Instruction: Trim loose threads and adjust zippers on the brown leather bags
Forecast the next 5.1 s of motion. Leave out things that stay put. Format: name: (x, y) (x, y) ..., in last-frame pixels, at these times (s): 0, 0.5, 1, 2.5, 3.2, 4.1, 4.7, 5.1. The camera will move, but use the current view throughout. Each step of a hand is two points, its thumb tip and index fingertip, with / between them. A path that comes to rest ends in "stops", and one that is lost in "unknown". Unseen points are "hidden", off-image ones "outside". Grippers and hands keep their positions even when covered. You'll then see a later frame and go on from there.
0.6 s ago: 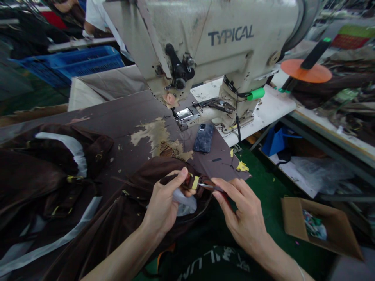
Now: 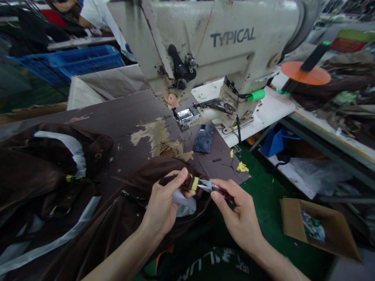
brown leather bag: (142, 205) (141, 206) (142, 206) (140, 207) (139, 210) stops
pink thread snips: (212, 187) (210, 188) (211, 188) (207, 187) (205, 217) (207, 186) (203, 182) (199, 184)
small yellow tape strip: (195, 183) (194, 185) (195, 186) (194, 189) (197, 184) (188, 207) (189, 202) (190, 199)
left hand: (188, 172)/(188, 181) (188, 173)/(187, 183) (189, 173)/(188, 182) (190, 172)/(190, 180) (191, 175)/(191, 182) (185, 205)/(191, 197) (187, 208)/(195, 202) (190, 220)/(206, 210)
right hand: (216, 196)/(211, 184) (215, 195)/(209, 183) (216, 197)/(211, 185) (208, 198)/(203, 185) (197, 201)/(198, 200) (195, 187)/(190, 194) (191, 194)/(194, 197) (198, 202)/(199, 201)

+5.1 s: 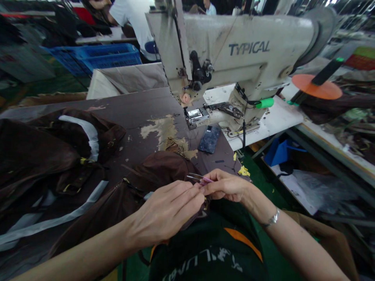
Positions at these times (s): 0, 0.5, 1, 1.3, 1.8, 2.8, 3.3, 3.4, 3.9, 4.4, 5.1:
brown leather bag: (148, 194) (149, 192) (153, 196) (157, 193) (153, 196) (106, 224) (83, 221) (65, 226) hidden (151, 225) (168, 170)
pink thread snips: (202, 179) (203, 177) (188, 241) (245, 165) (248, 166) (228, 169) stops
small yellow tape strip: (193, 191) (194, 187) (179, 213) (233, 170) (242, 173) hidden hidden hidden hidden hidden hidden
left hand: (193, 208)/(208, 201) (183, 202)/(196, 197) (187, 172)/(181, 169) (179, 166)/(174, 163) (183, 164)/(178, 162) (173, 123)/(171, 118) unknown
right hand: (201, 194)/(201, 194) (196, 190)/(197, 189) (203, 223)/(190, 222) (238, 169)/(237, 174) (248, 167)/(251, 161) (145, 230)/(133, 218) (140, 177)/(140, 175) (118, 157)/(107, 150) unknown

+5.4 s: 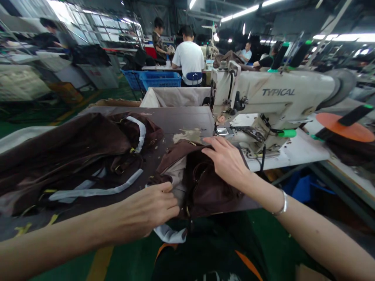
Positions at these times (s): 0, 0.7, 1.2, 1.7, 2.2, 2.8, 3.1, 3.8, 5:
brown leather bag: (198, 180) (195, 180) (196, 186) (198, 185) (197, 187) (198, 183) (198, 180) (199, 184) (194, 185)
pink thread snips: (244, 187) (244, 187) (244, 187) (244, 187) (244, 187) (244, 187) (244, 187) (245, 182) (220, 182)
left hand: (167, 214)/(171, 222) (193, 184)/(202, 180) (199, 180)/(198, 178) (194, 189)/(197, 190) (198, 186)/(198, 185) (195, 172)/(195, 176) (205, 182)/(205, 179) (208, 181)/(208, 181) (198, 179)/(192, 186)
right hand: (211, 154)/(203, 154) (213, 174)/(212, 175) (212, 173)/(208, 168) (215, 171)/(211, 171) (214, 176)/(210, 175) (211, 179)/(211, 178) (212, 176)/(207, 178) (247, 180)/(247, 180) (219, 185)/(216, 178)

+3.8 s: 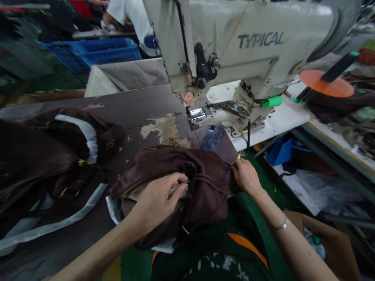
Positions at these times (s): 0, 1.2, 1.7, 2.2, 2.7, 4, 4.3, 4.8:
brown leather bag: (175, 191) (165, 199) (165, 199) (164, 195) (166, 192) stops
pink thread snips: (233, 165) (204, 177) (211, 175) (211, 178) (211, 191) (207, 194) (208, 194) (213, 190)
left hand: (185, 185)/(187, 183) (167, 193)/(161, 203) (174, 195)/(173, 190) (199, 194)/(197, 193) (197, 194)/(197, 190) (199, 195)/(199, 194) (199, 195)/(199, 194) (199, 195)/(198, 191)
right hand: (234, 165)/(234, 165) (201, 185)/(196, 177) (201, 180)/(207, 176) (202, 180)/(205, 177) (209, 195)/(208, 178) (204, 195)/(203, 189) (204, 194)/(202, 191) (208, 190)/(207, 184)

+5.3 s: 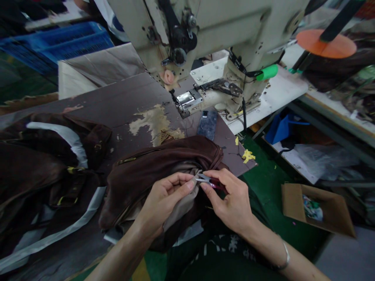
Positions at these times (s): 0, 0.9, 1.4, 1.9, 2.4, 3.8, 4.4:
pink thread snips: (208, 181) (210, 179) (206, 186) (203, 184) (204, 184) (207, 161) (210, 187)
left hand: (196, 183)/(196, 181) (193, 191)/(195, 184) (194, 190)/(194, 185) (196, 189)/(197, 185) (197, 189)/(198, 186) (197, 195)/(200, 186) (197, 194)/(199, 185)
right hand: (206, 186)/(203, 175) (207, 183)/(205, 173) (204, 190)/(199, 179) (201, 189)/(198, 179) (199, 187)/(197, 180) (199, 160)/(202, 158) (209, 195)/(205, 177)

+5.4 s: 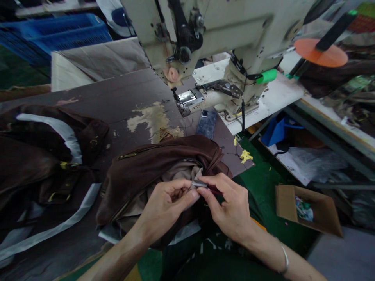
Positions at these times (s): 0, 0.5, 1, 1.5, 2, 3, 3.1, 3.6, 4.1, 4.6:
pink thread snips: (205, 186) (210, 179) (217, 168) (205, 185) (205, 186) (207, 179) (209, 173) (212, 161) (199, 186) (199, 183)
left hand: (198, 195)/(201, 195) (198, 194)/(201, 194) (193, 192)/(196, 185) (193, 192)/(196, 185) (194, 191)/(199, 186) (196, 195)/(195, 204) (196, 195)/(197, 200) (186, 192)/(192, 184) stops
right hand: (203, 191)/(199, 180) (200, 187)/(202, 161) (203, 173)/(206, 159) (206, 192)/(200, 175) (199, 191)/(196, 179) (204, 182)/(201, 174) (201, 181)/(201, 163) (199, 166)/(204, 157) (200, 191)/(195, 174) (201, 190)/(195, 173)

